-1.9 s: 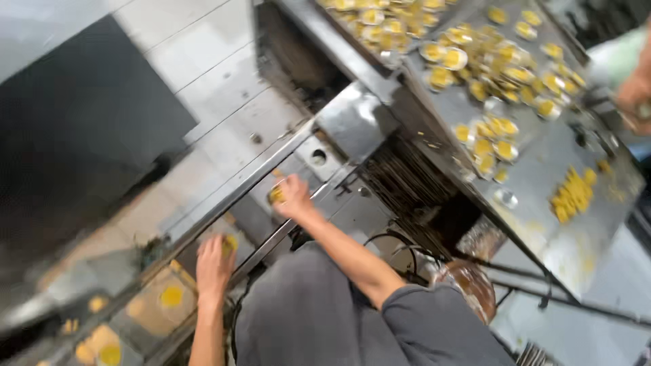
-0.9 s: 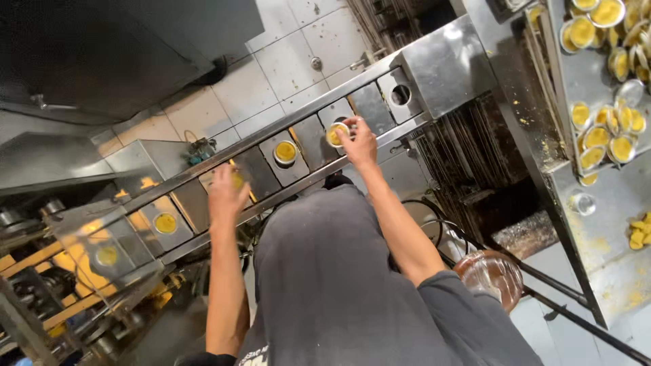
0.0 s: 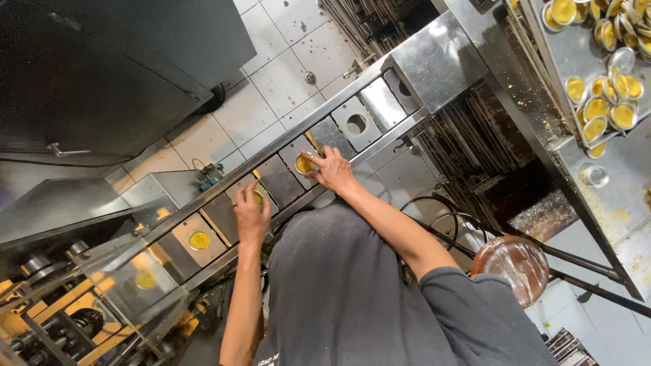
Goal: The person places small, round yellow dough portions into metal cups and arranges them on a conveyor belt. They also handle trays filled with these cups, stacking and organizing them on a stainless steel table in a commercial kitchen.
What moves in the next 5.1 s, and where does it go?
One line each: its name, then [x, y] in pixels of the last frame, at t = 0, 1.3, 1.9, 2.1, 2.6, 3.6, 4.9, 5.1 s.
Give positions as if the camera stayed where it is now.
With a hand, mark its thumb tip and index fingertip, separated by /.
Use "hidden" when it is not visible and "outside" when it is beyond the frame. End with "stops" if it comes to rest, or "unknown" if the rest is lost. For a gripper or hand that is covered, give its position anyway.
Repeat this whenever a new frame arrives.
left hand: [267, 200]/[260, 182] [345, 173]/[325, 141] [617, 71]/[600, 53] [625, 84]/[595, 66] [649, 104]/[628, 74] outside/[625, 61] outside outside
right hand: [304, 180]/[302, 156] [620, 96]/outside outside [610, 94]/[617, 93] [595, 93]/[617, 83] outside outside outside

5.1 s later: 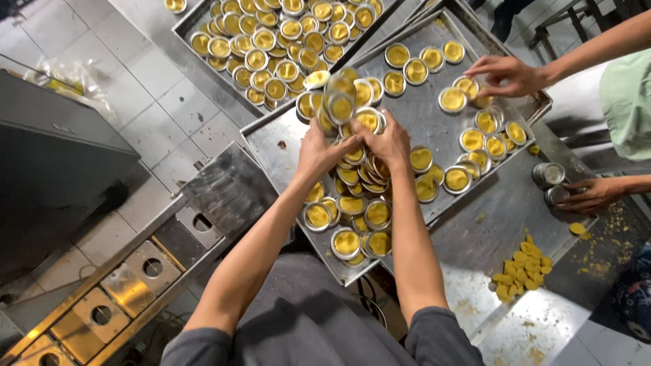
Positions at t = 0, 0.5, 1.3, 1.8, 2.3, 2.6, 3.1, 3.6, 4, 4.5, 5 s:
stack of dough-filled metal cups: [366, 120] [375, 125] [402, 85] [334, 97] [358, 113] [370, 160] [348, 184] [354, 184] [359, 190] [213, 248] [189, 244]
stack of dough-filled metal cups: [337, 106] [347, 134] [359, 117] [295, 134] [297, 163] [266, 155] [310, 185] [307, 182] [242, 203] [136, 290] [113, 326]
left hand: [363, 141]/[329, 127] [368, 144]/[353, 128] [374, 112]/[370, 96] [301, 131]/[301, 117] [273, 150]/[284, 144] [252, 147]/[262, 139] [299, 169]/[304, 169] [297, 164]/[305, 161] [228, 187]/[240, 185] [122, 282]/[131, 281] [102, 318]/[111, 315]
right hand: [353, 125]/[376, 119] [358, 121]/[376, 123] [394, 80]/[415, 82] [325, 100]/[352, 85] [366, 103]/[371, 114] [363, 153]/[376, 150] [332, 189]/[337, 183] [353, 180]/[348, 172] [379, 185]/[359, 177] [211, 237]/[211, 240] [185, 233]/[198, 232]

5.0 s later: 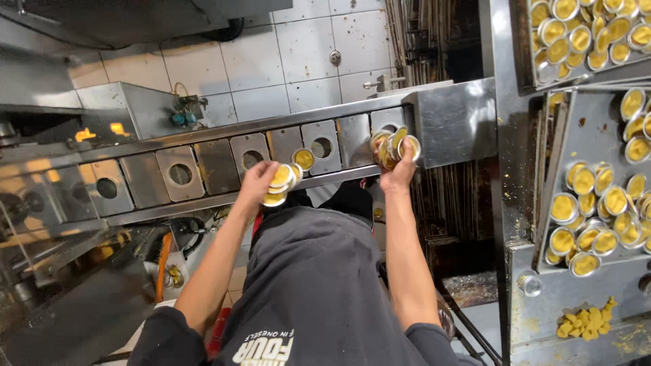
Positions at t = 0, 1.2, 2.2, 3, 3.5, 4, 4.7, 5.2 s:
stack of dough-filled metal cups: [394, 147] [330, 157] [338, 165] [341, 164] [360, 161] [373, 162] [354, 159] [342, 157]
stack of dough-filled metal cups: [284, 178] [234, 180] [203, 192] [236, 196] [289, 171] [281, 169] [248, 186] [233, 195]
left hand: [281, 164]/[282, 165] [223, 167]/[227, 166] [195, 183]/[198, 182] [228, 181]/[232, 180] [293, 157]/[295, 154] [281, 154]/[280, 154] [247, 177]/[246, 178] [242, 194]/[236, 193]
right hand: [408, 137]/[404, 141] [321, 159]/[338, 145] [335, 163]/[347, 160] [338, 155]/[346, 157] [363, 151]/[371, 155] [373, 154]/[382, 157] [352, 151]/[363, 152] [342, 151]/[351, 151]

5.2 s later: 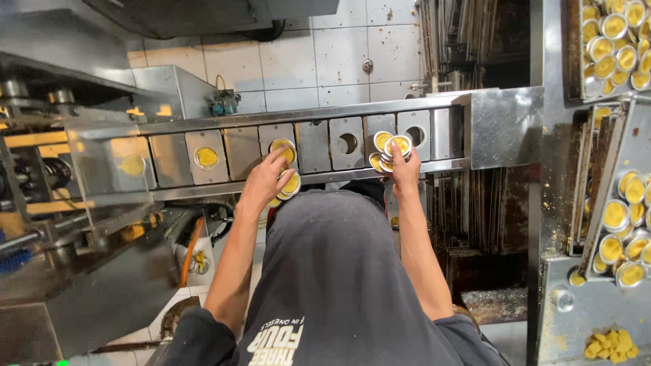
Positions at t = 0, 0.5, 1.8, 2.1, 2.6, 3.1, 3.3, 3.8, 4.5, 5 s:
stack of dough-filled metal cups: [391, 150] [377, 145] [214, 159] [235, 150] [244, 158] [319, 150] [329, 151] stops
stack of dough-filled metal cups: [285, 175] [262, 170] [207, 183] [214, 184] [217, 199] [207, 173] [220, 154] [193, 162] [183, 140] hidden
left hand: [294, 175]/[287, 173] [264, 164]/[257, 166] [217, 175]/[188, 167] [214, 181]/[201, 172] [224, 190]/[217, 183] [215, 162]/[206, 158] [239, 156]/[217, 143] [211, 165]/[188, 152] [205, 143]/[179, 128] [185, 175]/[186, 179]
right hand: [393, 144]/[398, 146] [377, 134]/[384, 138] [205, 170]/[203, 149] [231, 157]/[234, 143] [236, 167]/[238, 144] [316, 150]/[320, 144] [326, 150]/[331, 144] stops

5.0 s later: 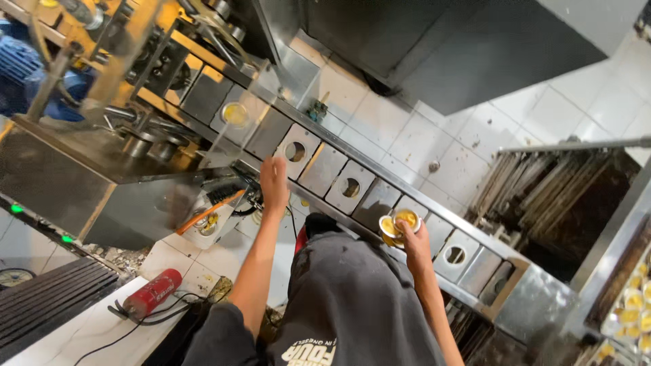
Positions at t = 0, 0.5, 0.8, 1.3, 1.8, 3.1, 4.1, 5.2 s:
stack of dough-filled metal cups: [400, 226] [390, 221] [391, 222] [392, 227] [379, 252] [272, 277] [277, 285] [218, 260]
left hand: [283, 161]/[274, 161] [271, 197]/[270, 197] [278, 201]/[278, 204] [262, 207]/[266, 210] [93, 260]/[61, 248] [89, 265]/[68, 244] [48, 237]/[38, 234] [62, 257]/[58, 245]
right hand: [398, 223]/[403, 220] [389, 221]/[395, 215] [389, 221]/[395, 216] [390, 223]/[396, 219] [378, 253]/[374, 245] [271, 271]/[281, 264] [278, 277]/[286, 272] [219, 248]/[220, 230]

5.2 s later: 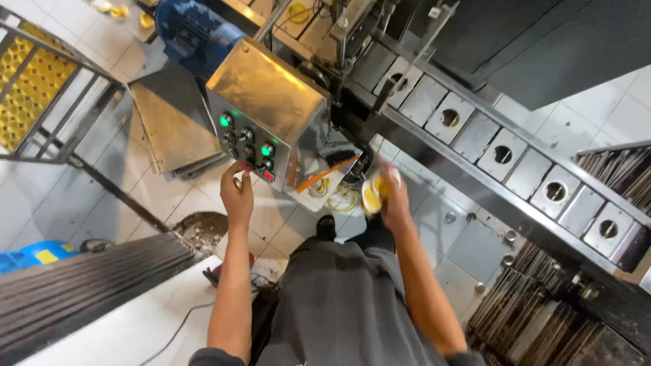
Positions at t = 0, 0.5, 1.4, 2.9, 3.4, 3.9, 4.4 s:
stack of dough-filled metal cups: [378, 191] [411, 202] [411, 244] [417, 244] [416, 252] stops
left hand: [243, 173]/[239, 163] [244, 165]/[240, 157] [234, 154]/[232, 151] [238, 154]/[232, 143] [252, 165]/[243, 154] [255, 165]/[245, 153] [251, 175]/[238, 163]
right hand: [388, 176]/[379, 165] [406, 185]/[408, 193] [407, 242]/[403, 235] [408, 244]/[409, 237] [414, 244]/[413, 246] [412, 246]/[410, 238] [418, 243]/[417, 251]

